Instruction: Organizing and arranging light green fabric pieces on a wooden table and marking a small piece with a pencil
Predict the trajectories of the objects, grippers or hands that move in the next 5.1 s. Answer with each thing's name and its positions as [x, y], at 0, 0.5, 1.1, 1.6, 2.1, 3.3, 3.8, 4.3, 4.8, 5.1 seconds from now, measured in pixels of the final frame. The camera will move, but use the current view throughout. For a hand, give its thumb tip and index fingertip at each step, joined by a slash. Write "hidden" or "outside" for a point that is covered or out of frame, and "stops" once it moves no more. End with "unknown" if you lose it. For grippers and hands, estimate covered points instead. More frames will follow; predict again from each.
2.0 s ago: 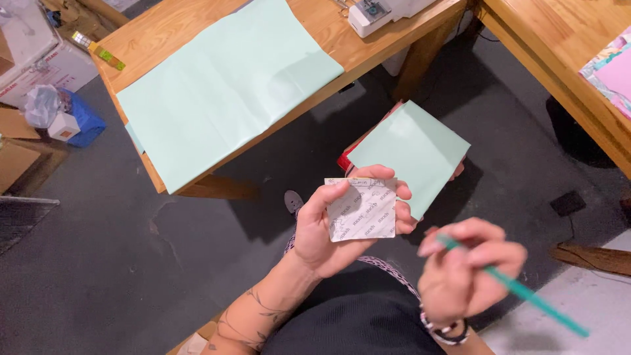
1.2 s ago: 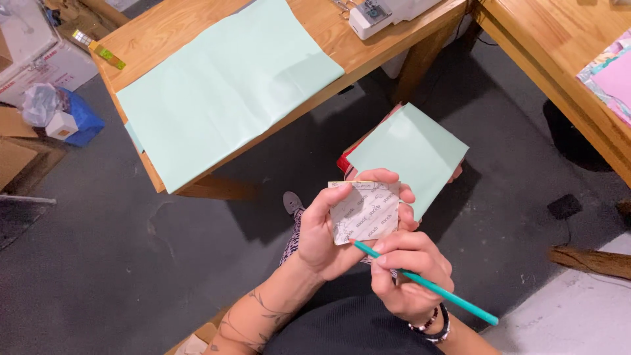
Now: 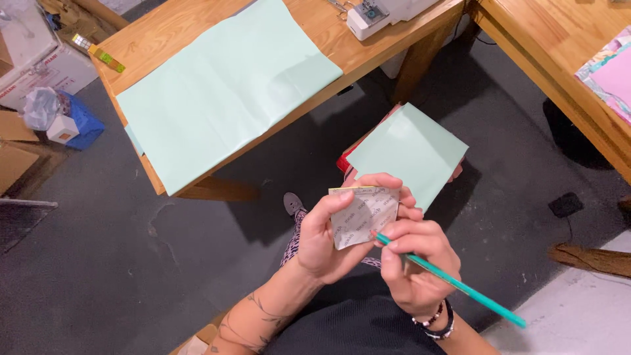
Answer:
teal pencil: [447, 279] [440, 278] [442, 273] [446, 278] [446, 275] [438, 275] [438, 278] [456, 287] stops
right hand: [387, 244]/[392, 247] [379, 238]/[382, 244] [381, 236]/[386, 243] [386, 239]/[392, 245] [386, 237]/[391, 243] [380, 234]/[382, 240] [382, 235]/[385, 240] [390, 246]/[397, 256] stops

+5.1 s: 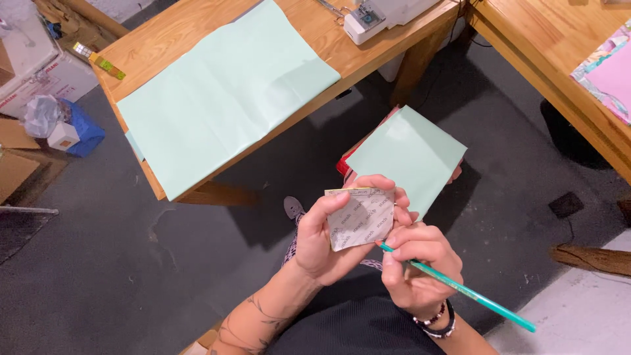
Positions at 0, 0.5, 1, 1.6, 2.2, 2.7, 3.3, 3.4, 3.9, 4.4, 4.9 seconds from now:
teal pencil: [455, 285] [452, 281] [452, 280] [450, 280] [448, 284] [423, 284] [417, 283] [416, 283] [453, 304] [434, 299] [429, 293]
left hand: [345, 194]/[388, 188] [349, 198]/[387, 186] [349, 192]/[391, 185] [348, 193]/[388, 185] [350, 194]/[388, 187] [356, 197]/[394, 191] [349, 204]/[389, 196] [351, 201]/[389, 196] [345, 201]/[386, 194] [343, 204]/[382, 199] [339, 204]/[378, 197]
right hand: [389, 250]/[396, 258] [388, 246]/[394, 253] [387, 245]/[394, 252] [386, 245]/[392, 252] [388, 243]/[395, 248] [366, 256]/[373, 256] [365, 259]/[367, 255] [363, 256]/[365, 255] [398, 259]/[418, 267] [377, 252]/[381, 261] [372, 250]/[379, 258]

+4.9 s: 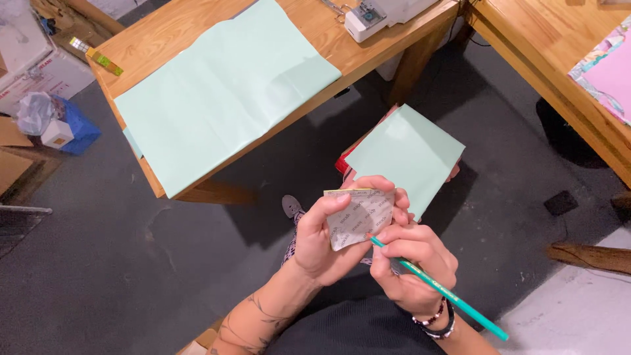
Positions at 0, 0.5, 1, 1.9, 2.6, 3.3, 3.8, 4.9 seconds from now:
small white printed notepad: [359, 218] [365, 215] [366, 217] [368, 215] [374, 215] [380, 206] [376, 202] [375, 204]
teal pencil: [437, 286] [439, 281] [446, 283] [456, 284] [457, 281] [484, 292] [475, 283] [468, 281]
left hand: [348, 198]/[387, 190] [356, 195]/[396, 190] [356, 200]/[395, 192] [355, 193]/[394, 188] [362, 197]/[405, 190] [365, 184]/[405, 179] [360, 178]/[399, 174] [362, 179]/[402, 176]
right hand: [380, 244]/[387, 252] [383, 239]/[385, 246] [387, 239]/[390, 247] [392, 240]/[401, 249] [397, 234]/[398, 243] [418, 253]/[430, 258] [410, 243]/[418, 249] [405, 240]/[411, 249]

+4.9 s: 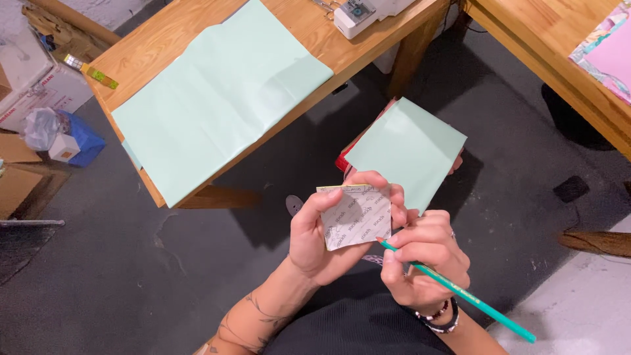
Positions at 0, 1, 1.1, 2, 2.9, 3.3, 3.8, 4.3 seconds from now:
small white printed notepad: [355, 216] [352, 216] [354, 217] [356, 217] [357, 220] [354, 219] [352, 217] [343, 202]
teal pencil: [456, 289] [445, 287] [431, 281] [424, 307] [429, 321] [432, 317] [434, 299] [408, 200]
left hand: [341, 191]/[381, 186] [335, 193]/[376, 186] [338, 195]/[379, 188] [342, 196]/[382, 192] [341, 202]/[381, 197] [336, 203]/[376, 197] [331, 197]/[371, 192] [331, 183]/[358, 156]
right hand: [392, 248]/[398, 257] [388, 235]/[392, 249] [376, 234]/[382, 243] [365, 266]/[370, 265] [368, 273]/[371, 278] [370, 271]/[373, 275] [374, 266]/[395, 260] [396, 216]/[387, 220]

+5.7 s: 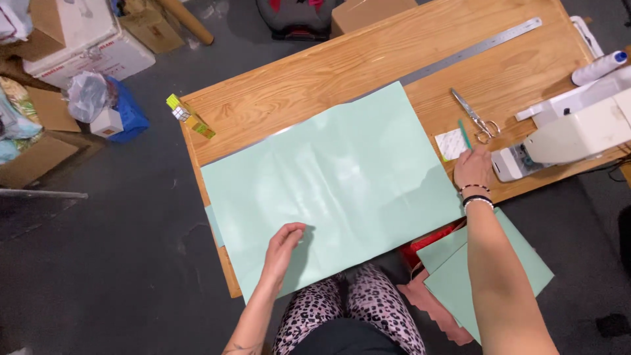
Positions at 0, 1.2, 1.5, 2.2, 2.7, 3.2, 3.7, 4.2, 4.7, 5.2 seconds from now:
large light green fabric sheet: [333, 187] [335, 191] [359, 179] [344, 183] [346, 181] [348, 182] [437, 43] [430, 60] stops
long light green fabric strip: hidden hidden [271, 216] [271, 216] [271, 216] [271, 216] [271, 216] [271, 216] [271, 216] [311, 203]
left hand: [300, 232]/[306, 227] [251, 277]/[249, 265] [341, 257]/[336, 257] [327, 234]/[303, 217] [308, 211]/[307, 209] [310, 193]/[305, 180] [317, 83]/[301, 56] [306, 229]/[299, 215] [308, 242]/[304, 232] [327, 227]/[298, 181]
right hand: [468, 151]/[474, 149] [448, 195]/[465, 195] [448, 191]/[466, 197] [407, 179]/[412, 181] [379, 194]/[383, 191] [383, 192]/[388, 189] [434, 77]/[460, 71] [403, 130]/[415, 118] [357, 179]/[364, 162] [357, 187]/[351, 173]

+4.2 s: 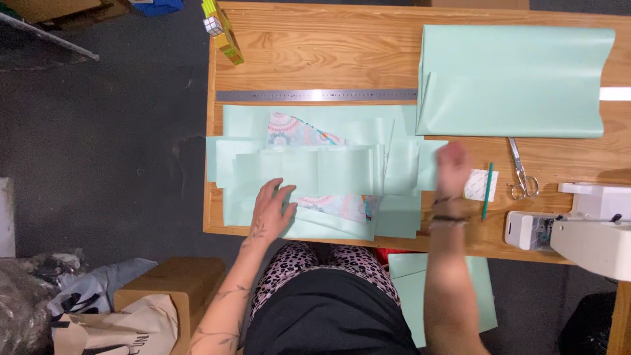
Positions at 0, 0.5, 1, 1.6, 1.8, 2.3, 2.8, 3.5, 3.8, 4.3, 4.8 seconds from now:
long light green fabric strip: [309, 174] [309, 174] [318, 182] [357, 193] [354, 176] [345, 170] stops
left hand: [294, 206]/[293, 189] [290, 220]/[291, 208] [315, 217]/[305, 163] [281, 219]/[265, 172] [251, 181]/[248, 167] [261, 185]/[261, 169] [282, 198]/[281, 181] [284, 202]/[282, 192] [280, 198]/[281, 195] [283, 196]/[283, 191] [276, 181]/[269, 169]
right hand: [435, 151]/[455, 144] [366, 178]/[381, 164] [361, 191]/[362, 174] [428, 208]/[443, 214] [433, 196]/[449, 203] [413, 177]/[414, 175] [415, 179]/[420, 165] [415, 180]/[427, 164] [413, 181]/[425, 167] [414, 181]/[424, 165] [364, 198]/[369, 182]

